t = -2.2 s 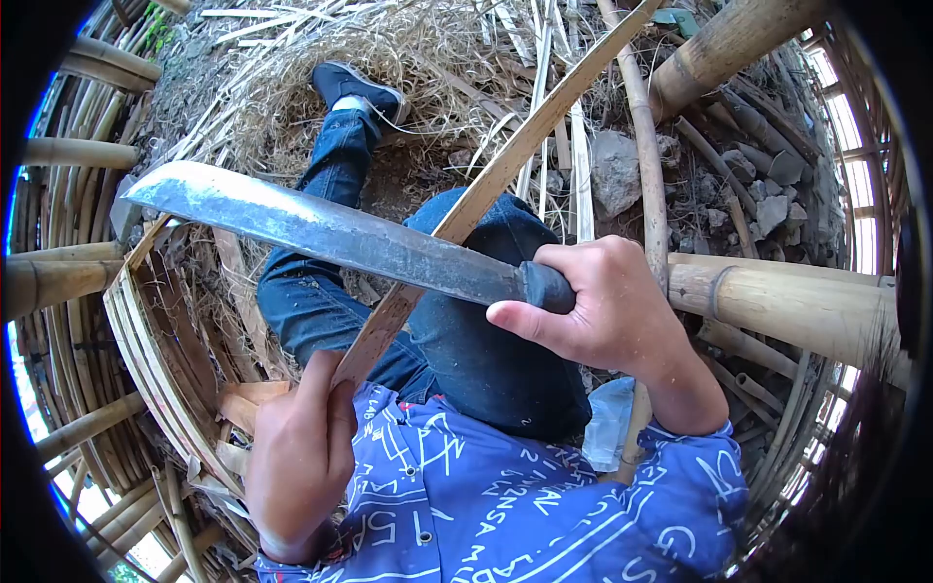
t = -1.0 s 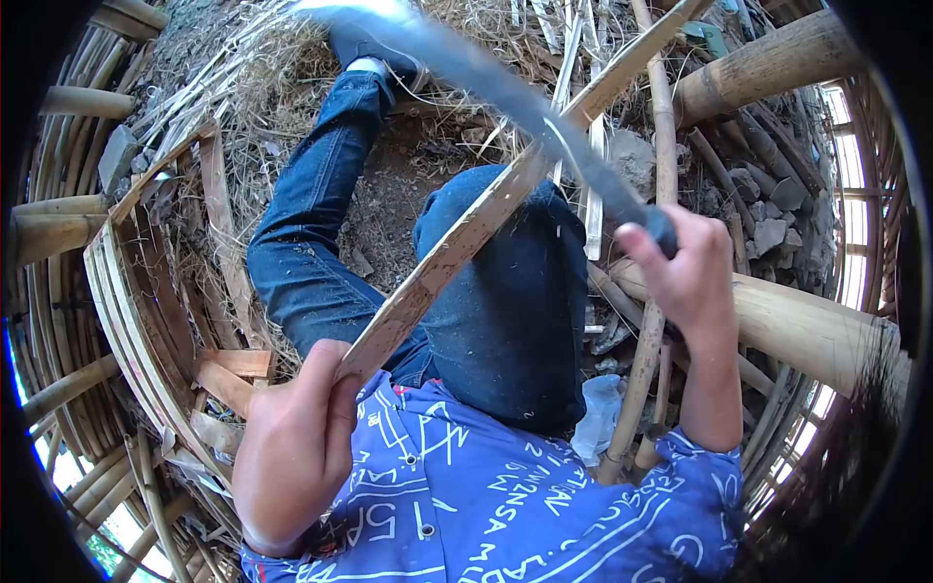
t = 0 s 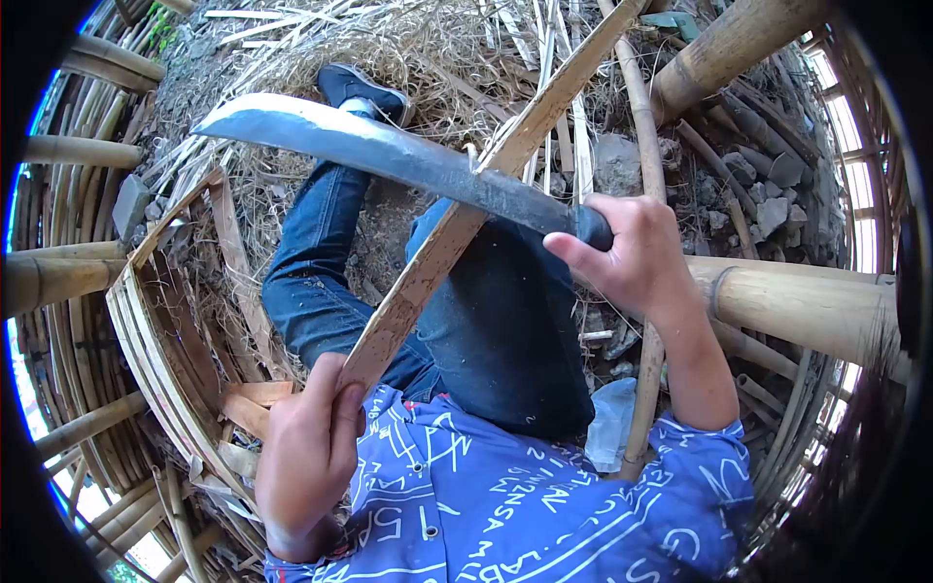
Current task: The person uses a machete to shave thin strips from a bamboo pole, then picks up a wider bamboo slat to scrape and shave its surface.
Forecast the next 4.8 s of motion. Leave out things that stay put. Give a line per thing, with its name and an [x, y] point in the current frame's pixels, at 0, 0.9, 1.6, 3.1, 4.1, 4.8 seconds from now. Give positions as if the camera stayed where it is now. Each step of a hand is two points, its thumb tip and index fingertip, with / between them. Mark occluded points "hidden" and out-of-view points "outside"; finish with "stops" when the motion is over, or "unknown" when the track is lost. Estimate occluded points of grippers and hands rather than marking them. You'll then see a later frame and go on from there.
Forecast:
machete with dark handle: [423, 166] [432, 223] [482, 129] [541, 60] [516, 60] [503, 78]
long flat bamboo slat: [469, 211] [502, 172] [494, 162] [525, 133] [542, 124] [492, 145]
left hand: [353, 383]/[350, 385] [361, 379]/[355, 382] [351, 378]/[347, 384] [350, 383]/[340, 378] [325, 383]/[316, 378] [315, 382]/[307, 368]
right hand: [542, 245]/[597, 235] [526, 279]/[587, 249] [569, 201]/[619, 196] [612, 120]/[640, 148] [588, 122]/[624, 147] [574, 137]/[605, 148]

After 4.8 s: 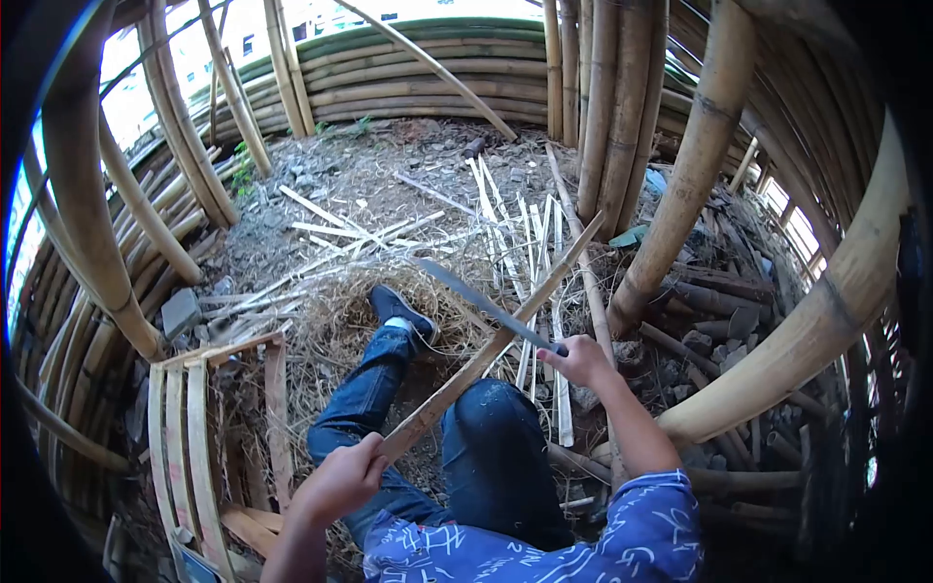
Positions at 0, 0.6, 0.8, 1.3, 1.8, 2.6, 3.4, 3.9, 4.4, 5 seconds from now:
machete with dark handle: [500, 316] [548, 283] [523, 307] [533, 306] [547, 304] [518, 315] [579, 286] [560, 259] [542, 298] [483, 326]
long flat bamboo slat: [491, 350] [482, 351] [489, 346] [474, 363] [466, 372] [449, 379] [333, 304] [473, 291] [518, 331] [519, 344]
left hand: [384, 458]/[378, 453] [373, 460]/[364, 454] [380, 461]/[364, 458] [342, 468]/[327, 465] [330, 474]/[316, 473] [289, 471]/[280, 468] [200, 445]/[200, 446] [358, 450]/[355, 441] [423, 466]/[415, 458] [444, 463]/[436, 436]
right hand: [538, 348]/[561, 354] [574, 320]/[593, 337] [555, 348]/[578, 356] [557, 333]/[582, 340] [571, 329]/[592, 340] [555, 332]/[582, 337] [579, 306]/[592, 336] [578, 347]/[564, 375] [567, 381]/[555, 403] [530, 401]/[546, 410]

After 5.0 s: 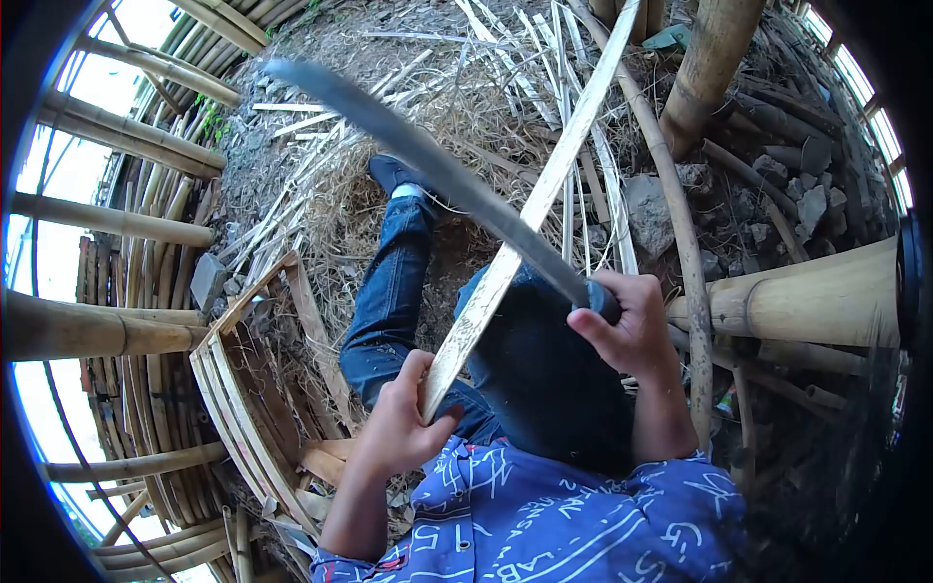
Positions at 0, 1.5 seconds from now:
machete with dark handle: [466, 192] [451, 314]
long flat bamboo slat: [539, 201] [563, 220]
left hand: [456, 407]/[440, 369] [476, 418]/[469, 376]
right hand: [562, 313]/[595, 308] [564, 349]/[619, 318]

